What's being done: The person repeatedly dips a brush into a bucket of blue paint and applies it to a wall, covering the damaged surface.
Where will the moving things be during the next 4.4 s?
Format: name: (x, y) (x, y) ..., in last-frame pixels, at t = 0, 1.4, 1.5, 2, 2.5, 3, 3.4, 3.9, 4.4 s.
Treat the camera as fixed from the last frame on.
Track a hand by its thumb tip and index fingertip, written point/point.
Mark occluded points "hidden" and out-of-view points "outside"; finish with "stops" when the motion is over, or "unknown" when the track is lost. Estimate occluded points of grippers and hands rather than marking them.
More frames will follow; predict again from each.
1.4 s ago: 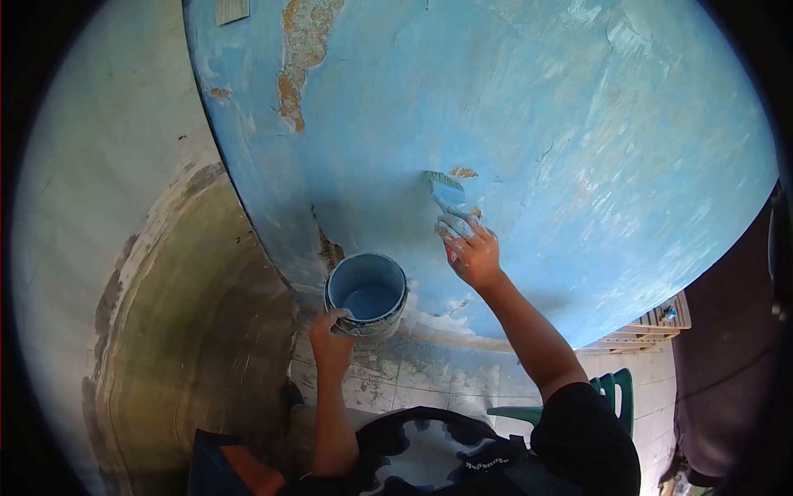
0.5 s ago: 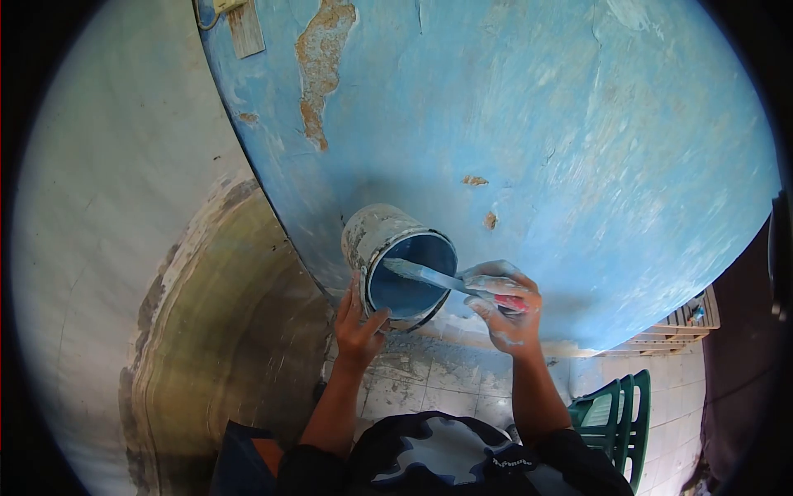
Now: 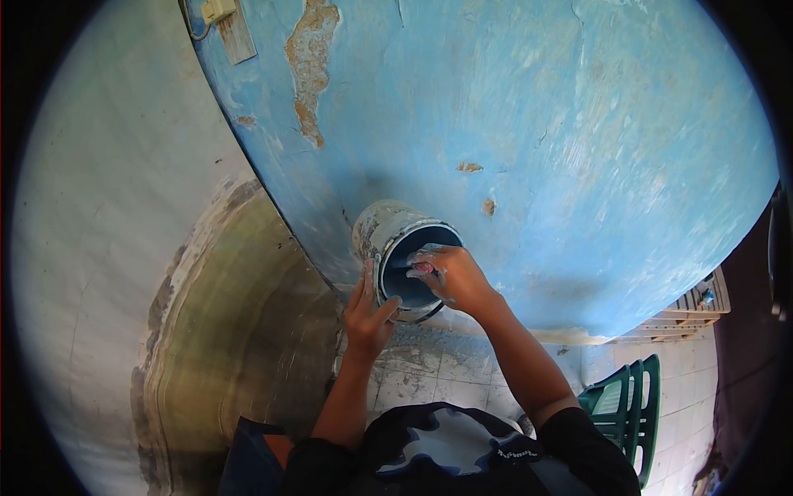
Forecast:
small paint bucket: (406, 260) (365, 305) (356, 304) (329, 304) (327, 304) (327, 301) (327, 306) (337, 305) (337, 308)
paintbrush with red handle: (411, 265) (399, 292) (395, 287) (394, 258) (386, 249) (380, 245) (393, 278) (399, 282) (400, 281)
left hand: (395, 307)/(393, 299) (361, 338)/(356, 325) (353, 334)/(346, 322) (325, 335)/(318, 321) (322, 331)/(313, 319) (324, 329)/(316, 316) (323, 332)/(316, 320) (329, 331)/(324, 318) (331, 334)/(325, 321)
right hand: (417, 276)/(411, 261) (420, 305)/(416, 307) (420, 298)/(414, 300) (396, 283)/(398, 278) (388, 277)/(391, 271) (389, 267)/(393, 266) (400, 293)/(406, 291) (401, 298)/(406, 298) (401, 302)/(407, 299)

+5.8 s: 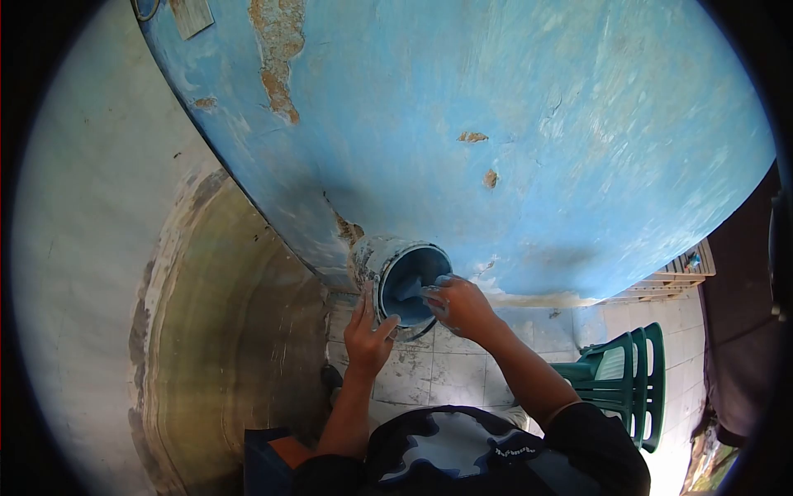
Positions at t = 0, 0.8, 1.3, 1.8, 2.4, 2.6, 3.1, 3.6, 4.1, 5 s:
small paint bucket: (401, 283) (356, 293) (313, 298) (275, 290) (252, 274) (246, 270) (238, 258) (216, 245) (194, 221) (184, 221)
paintbrush with red handle: (418, 290) (401, 273) (304, 242) (239, 143) (189, 104) (225, 145) (173, 80) (174, 84) (142, 87) (157, 95)
left hand: (391, 324)/(393, 318) (358, 334)/(348, 319) (320, 332)/(307, 319) (285, 325)/(271, 313) (264, 306)/(248, 296) (258, 304)/(242, 293) (246, 293)/(232, 281) (225, 282)/(209, 270) (192, 262)/(182, 243) (182, 262)/(174, 244)
right hand: (430, 304)/(425, 294) (438, 262)/(429, 264) (317, 252)/(311, 236) (258, 178)/(241, 169) (200, 146)/(191, 133) (233, 185)/(226, 173) (183, 107)/(174, 100) (191, 123)/(184, 116) (148, 132)/(144, 120) (159, 131)/(156, 120)

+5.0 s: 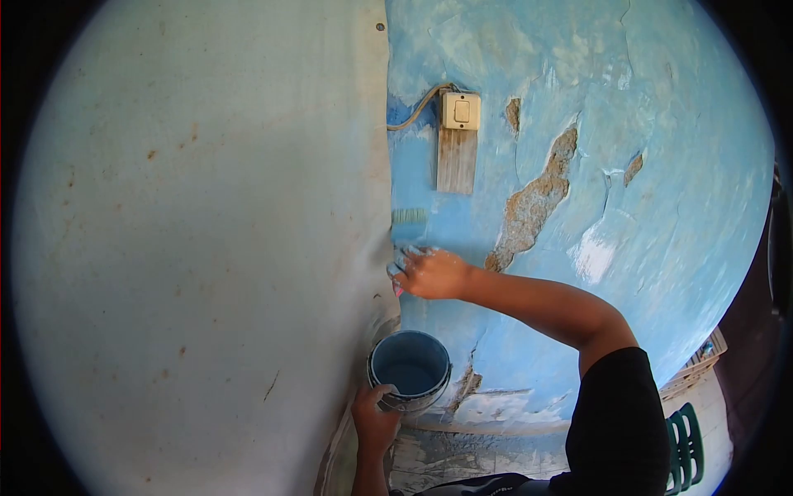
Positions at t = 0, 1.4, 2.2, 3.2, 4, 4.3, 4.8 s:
small paint bucket: (409, 370) (453, 362) (466, 330) (491, 313) (501, 285) (489, 304) (448, 353)
paintbrush with red handle: (406, 236) (509, 163) (494, 260) (519, 310) (555, 159) (552, 163) (477, 268)
left hand: (400, 407)/(394, 390) (441, 403)/(435, 383) (460, 372)/(449, 355) (481, 367)/(487, 354) (481, 326)/(480, 298) (470, 347)/(467, 319) (435, 389)/(428, 368)
right hand: (402, 275)/(401, 262) (513, 213)/(499, 199) (504, 289)/(492, 282) (536, 333)/(525, 321) (561, 200)/(555, 186) (562, 205)/(555, 187) (494, 306)/(475, 297)

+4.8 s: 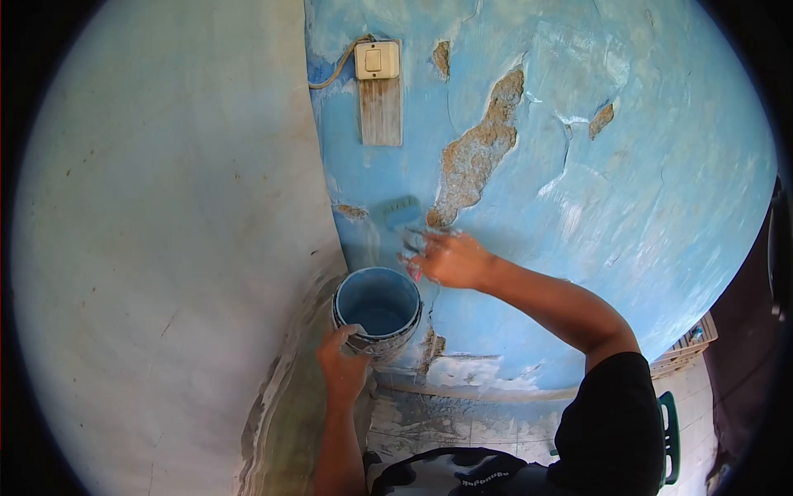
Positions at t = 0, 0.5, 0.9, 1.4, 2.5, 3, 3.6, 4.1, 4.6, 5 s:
small paint bucket: (377, 312) (371, 350) (373, 356) (377, 372) (421, 354) (455, 346) (426, 383) (407, 388) (376, 383) (376, 387)
paintbrush with red handle: (405, 223) (387, 280) (385, 297) (388, 311) (464, 343) (470, 357) (458, 366) (431, 346) (407, 335) (409, 305)
left hand: (363, 349)/(354, 327) (368, 384)/(357, 368) (371, 388)/(361, 374) (377, 402)/(366, 389) (420, 397)/(414, 387) (453, 393)/(456, 389) (430, 417)/(422, 406) (411, 417)/(403, 405) (378, 405)/(371, 395) (376, 412)/(370, 401)
right hand: (425, 265)/(403, 254) (398, 317)/(389, 309) (385, 329)/(379, 318) (396, 343)/(387, 332) (479, 345)/(477, 333) (481, 367)/(472, 361) (488, 344)/(485, 347) (442, 357)/(441, 348) (411, 361)/(399, 354) (410, 339)/(403, 331)

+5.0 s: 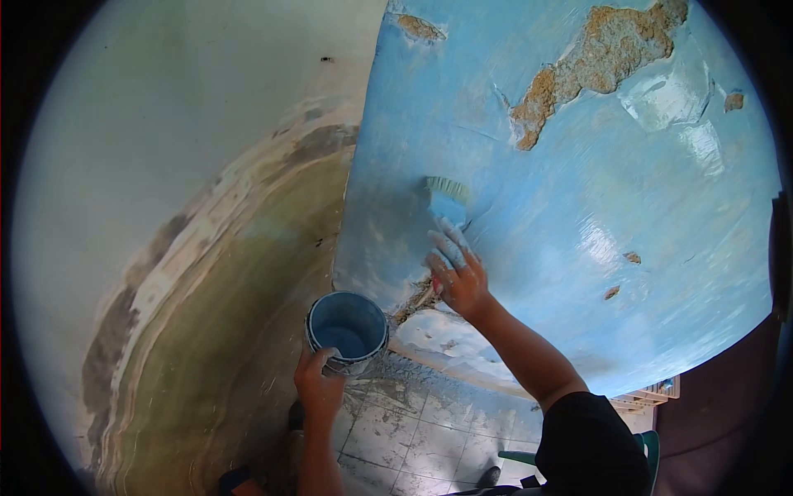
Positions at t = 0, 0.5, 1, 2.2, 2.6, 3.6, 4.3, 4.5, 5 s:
small paint bucket: (347, 332) (348, 334) (333, 344) (312, 342) (359, 322) (404, 320) (390, 330) (381, 326) (328, 337)
paintbrush with red handle: (446, 212) (441, 226) (414, 258) (368, 272) (421, 263) (427, 336) (433, 318) (455, 272) (384, 244)
left hand: (337, 372)/(332, 354) (340, 373)/(334, 355) (326, 382)/(319, 364) (309, 379)/(300, 364) (347, 372)/(340, 356) (394, 379)/(396, 378) (379, 382)/(374, 366) (366, 375)/(360, 355) (322, 379)/(316, 363)
right hand: (428, 269)/(424, 252) (426, 289)/(418, 272) (407, 297)/(397, 285) (361, 308)/(355, 300) (442, 268)/(440, 244) (431, 350)/(421, 332) (472, 302)/(467, 301) (479, 272)/(474, 269) (377, 282)/(367, 267)

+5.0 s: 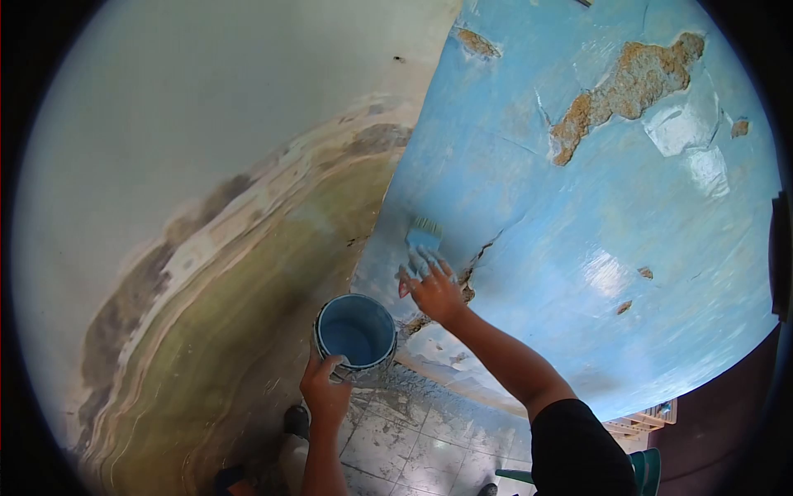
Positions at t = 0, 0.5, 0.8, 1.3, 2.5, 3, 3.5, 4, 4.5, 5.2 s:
small paint bucket: (354, 335) (343, 341) (337, 348) (355, 344) (324, 357) (349, 345) (333, 344) (327, 342) (321, 348) (411, 350)
paintbrush with red handle: (420, 246) (427, 197) (391, 262) (430, 166) (366, 244) (415, 117) (363, 259) (381, 231) (359, 298) (448, 350)
left hand: (344, 378)/(340, 360) (338, 378)/(329, 365) (336, 389)/(327, 376) (348, 384)/(341, 368) (323, 394)/(315, 380) (344, 382)/(335, 369) (331, 381)/(322, 366) (324, 381)/(316, 367) (318, 385)/(311, 373) (401, 400)/(400, 389)
right hand: (410, 282)/(402, 267) (418, 247)/(408, 228) (378, 302)/(374, 289) (421, 216)/(406, 197) (355, 279)/(349, 268) (399, 159)/(389, 138) (353, 296)/(351, 286) (372, 280)/(365, 266) (349, 322)/(348, 313) (458, 358)/(449, 347)

